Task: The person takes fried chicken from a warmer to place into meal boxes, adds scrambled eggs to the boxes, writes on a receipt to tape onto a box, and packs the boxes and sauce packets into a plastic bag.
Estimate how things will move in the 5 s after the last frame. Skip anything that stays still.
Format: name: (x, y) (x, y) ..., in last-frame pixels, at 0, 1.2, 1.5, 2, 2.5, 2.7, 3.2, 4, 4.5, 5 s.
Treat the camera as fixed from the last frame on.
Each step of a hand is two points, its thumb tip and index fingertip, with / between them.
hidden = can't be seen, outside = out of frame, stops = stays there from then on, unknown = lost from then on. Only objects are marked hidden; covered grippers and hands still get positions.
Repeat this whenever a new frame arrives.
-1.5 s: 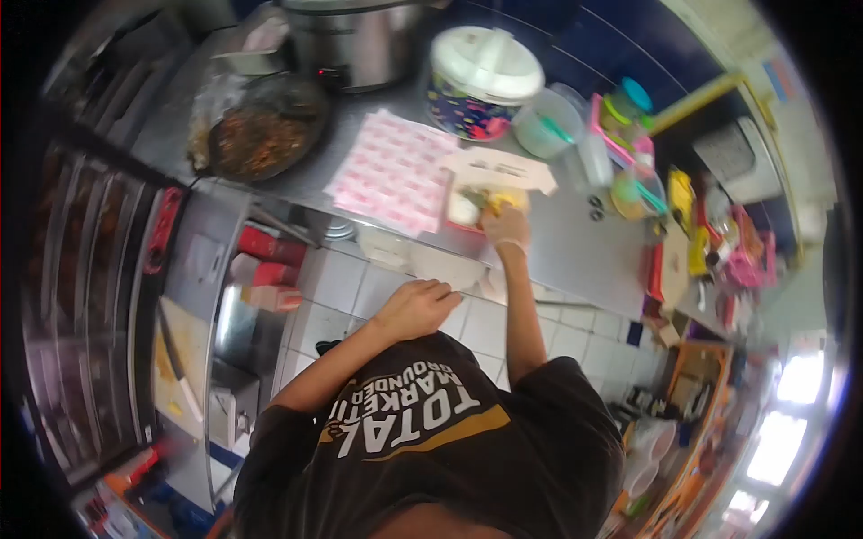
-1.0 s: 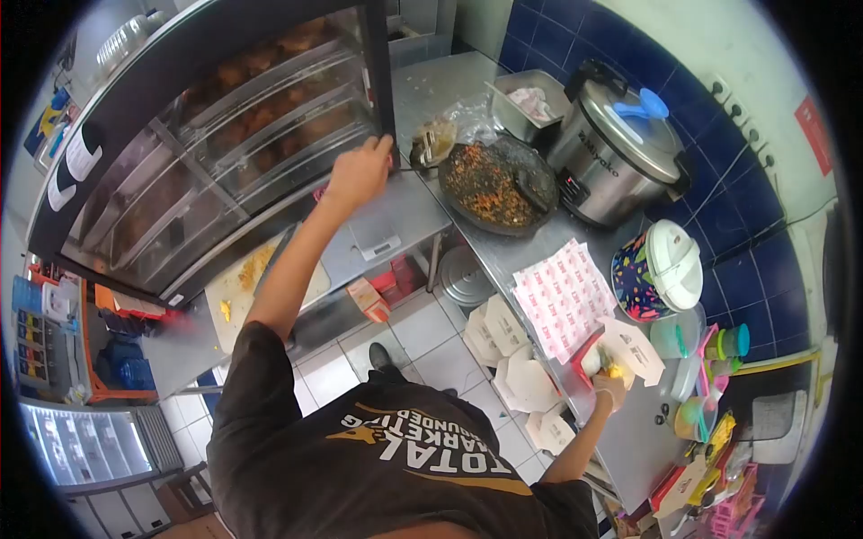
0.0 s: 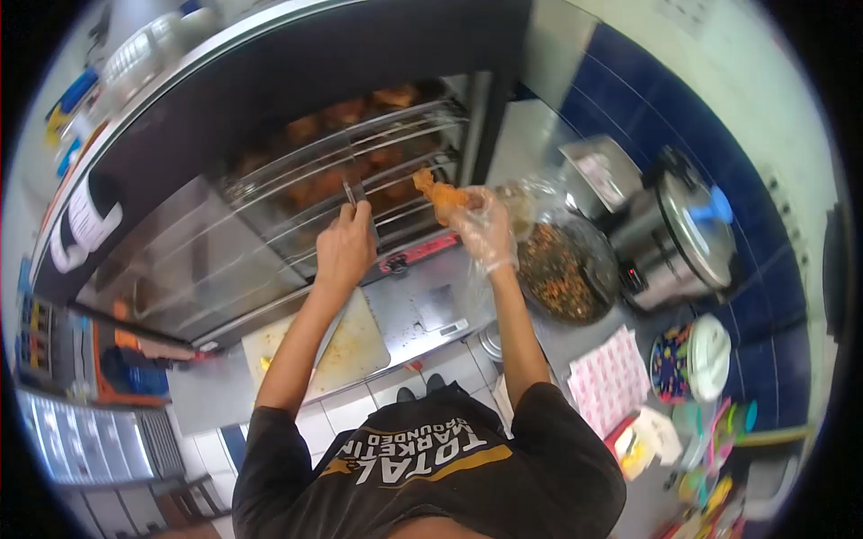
round fried chicken piece: hidden hidden hidden hidden (249, 210) (258, 210) (306, 293) (632, 444) stops
sliding glass warmer door: (283, 229) (100, 328) stops
sliding glass warmer door: (169, 276) (178, 268) (191, 266) (250, 223) (300, 200) (317, 196) (336, 204) stops
left hand: (364, 231)/(364, 213) (150, 305)/(125, 304) (159, 315)/(139, 320) (202, 318)/(184, 296) (239, 327)/(215, 284) (255, 324)/(228, 286) (313, 354)/(316, 333) (456, 411)/(468, 390) (392, 398)/(393, 401) (305, 378)/(296, 362)
right hand: (453, 214)/(466, 195) (391, 259)/(407, 241) (255, 306)/(257, 288) (143, 329)/(136, 321) (201, 245)/(202, 211) (201, 237)/(211, 208) (254, 320)/(268, 313) (641, 468)/(644, 472) (450, 418)/(430, 412) (342, 369)/(344, 360)

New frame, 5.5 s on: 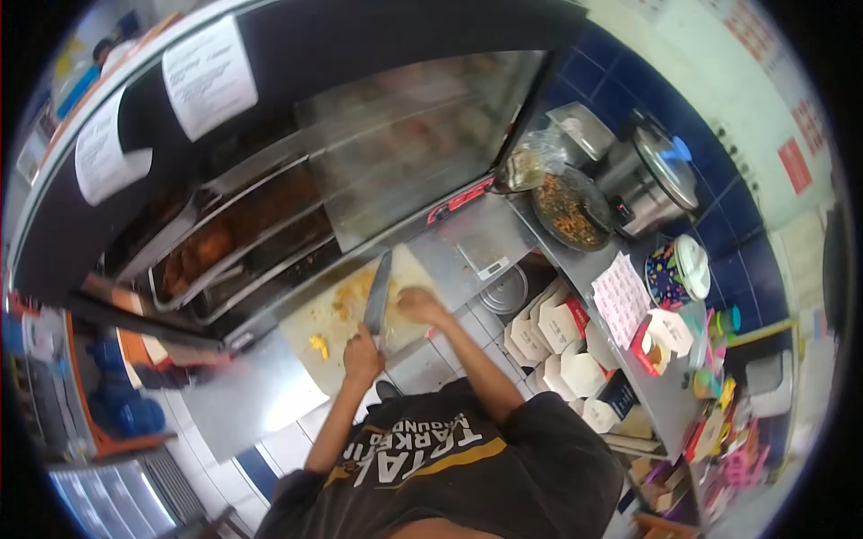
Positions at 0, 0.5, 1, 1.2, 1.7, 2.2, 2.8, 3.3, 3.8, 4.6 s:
red and white meal box with rice and egg: (659, 344) (659, 344) (659, 344) (659, 344) (671, 353) (654, 359) (687, 423) (703, 426) (714, 428) (714, 428)
sliding glass warmer door: (411, 148) (420, 147) (265, 223) (235, 232) hidden hidden hidden hidden hidden hidden
left hand: (379, 353)/(361, 331) (350, 375)/(333, 358) (364, 340)/(357, 324) (436, 347)/(436, 331) (626, 345)/(624, 337) (654, 356)/(652, 353) (679, 438)/(674, 431) (685, 448)/(680, 445) (678, 468)/(676, 468) (705, 489)/(711, 481)
right hand: (400, 296)/(399, 294) (502, 102)/(519, 85) (383, 170)/(393, 123) (343, 190)/(355, 145) (668, 369)/(669, 365) (666, 389)/(660, 392) (699, 474)/(701, 472) (698, 458)/(697, 459) (710, 471)/(710, 471) (721, 486)/(721, 484)

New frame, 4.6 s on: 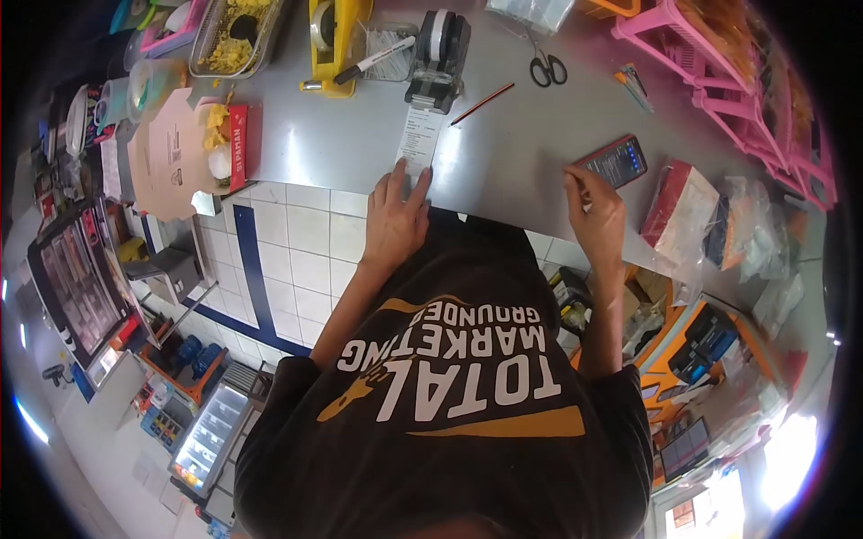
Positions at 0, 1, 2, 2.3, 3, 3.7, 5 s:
clear sauce packet: hidden hidden (229, 197) (167, 199) hidden hidden hidden
red and black pencil: (483, 104) (483, 104) (483, 104) (483, 104) (484, 102) (440, 162) (435, 182)
left hand: (423, 206)/(426, 172) (438, 206)/(434, 178) (219, 204)/(241, 189) (152, 211)/(161, 200) (253, 184)/(252, 165) (376, 203)/(391, 179) (374, 203)/(391, 182)

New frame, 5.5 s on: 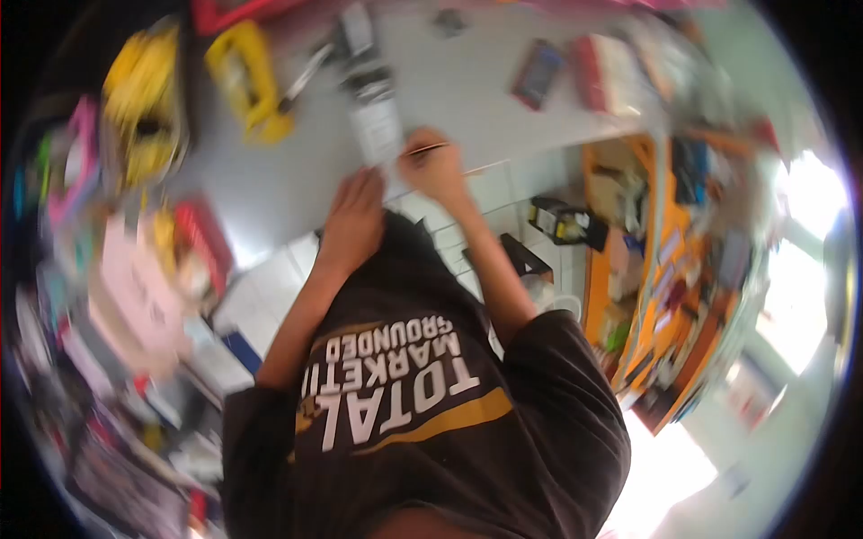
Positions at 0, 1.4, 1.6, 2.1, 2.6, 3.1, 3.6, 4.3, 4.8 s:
red and white meal box with rice, egg and greens: (182, 256) (182, 256) (182, 256) (182, 256) (182, 256) (182, 256) (173, 277) (227, 261) (256, 227)
red and black pencil: (429, 150) hidden hidden hidden hidden hidden (384, 123) stops
left hand: (377, 214)/(383, 181) (586, 189)/(585, 181) (599, 197)/(596, 189) (600, 204)/(598, 197) (576, 206)/(575, 201) (374, 242)/(367, 240) (202, 308)/(204, 306) (165, 280)/(142, 284) (213, 262)/(215, 256)
right hand: (400, 157)/(408, 155) (745, 263)/(744, 268) (734, 265)/(734, 273) (737, 266)/(738, 274) (730, 261)/(731, 268) (645, 193)/(650, 191) (167, 237)/(171, 229) (275, 194)/(277, 167) (296, 176)/(309, 175)

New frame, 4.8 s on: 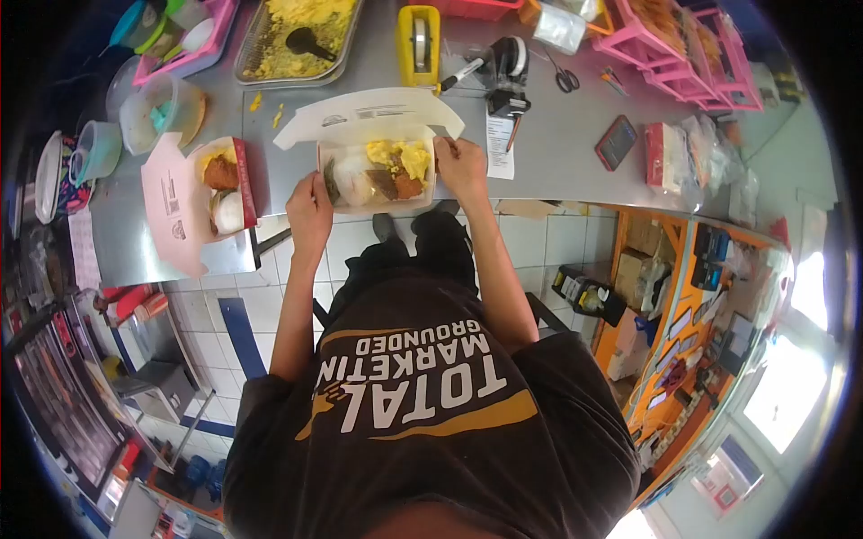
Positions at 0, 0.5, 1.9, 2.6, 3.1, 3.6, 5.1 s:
red and black pencil: (514, 131) (514, 131) (549, 120) (477, 64) stops
left hand: (322, 176)/(322, 175) (328, 182)/(325, 179) (307, 178)/(298, 167) (318, 141)/(319, 132) (326, 109)/(330, 106) (333, 120)/(340, 115) (335, 180)/(333, 159)
right hand: (437, 139)/(441, 146) (434, 147)/(434, 154) (543, 133)/(547, 142) (440, 137)/(431, 118) (430, 98)/(430, 100) (429, 107)/(431, 99) (438, 151)/(434, 148)

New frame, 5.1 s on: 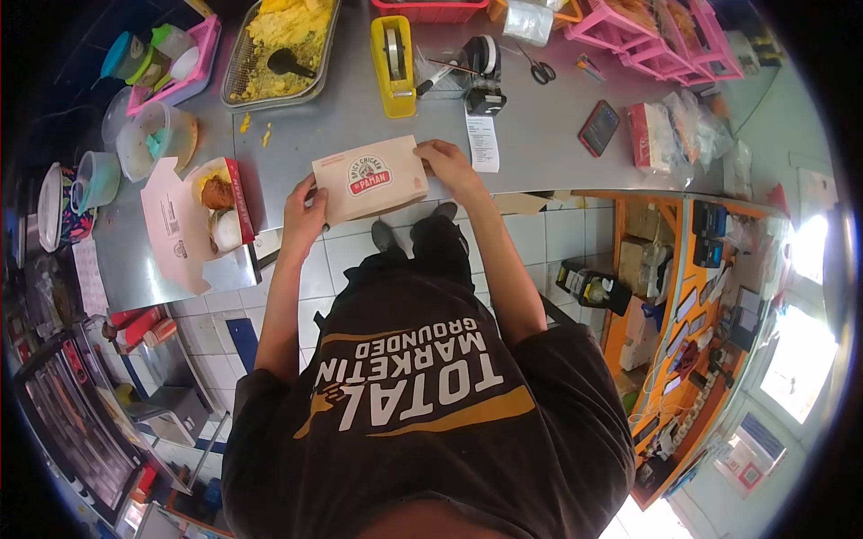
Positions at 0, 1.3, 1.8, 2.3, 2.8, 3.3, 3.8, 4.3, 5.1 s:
red and white meal box with rice, egg and greens: (369, 179) (372, 176) (374, 171) (383, 166) (387, 162) (390, 163) stops
white paper receipt: (483, 141) (483, 141) (483, 141) (482, 141) (405, 154) (396, 170) stops
left hand: (323, 190)/(321, 170) (348, 217)/(358, 158) (356, 206)/(371, 171) (370, 200)/(390, 168) (380, 197)/(369, 148) (382, 200)/(382, 159) (380, 201)/(384, 169) stops
right hand: (420, 153)/(416, 151) (403, 204)/(420, 179) (422, 176)/(429, 167) (490, 148)/(510, 146) (429, 153)/(432, 150) (403, 161)/(403, 144) (407, 164)/(409, 145) (499, 83)/(500, 89) (483, 134)/(482, 134)

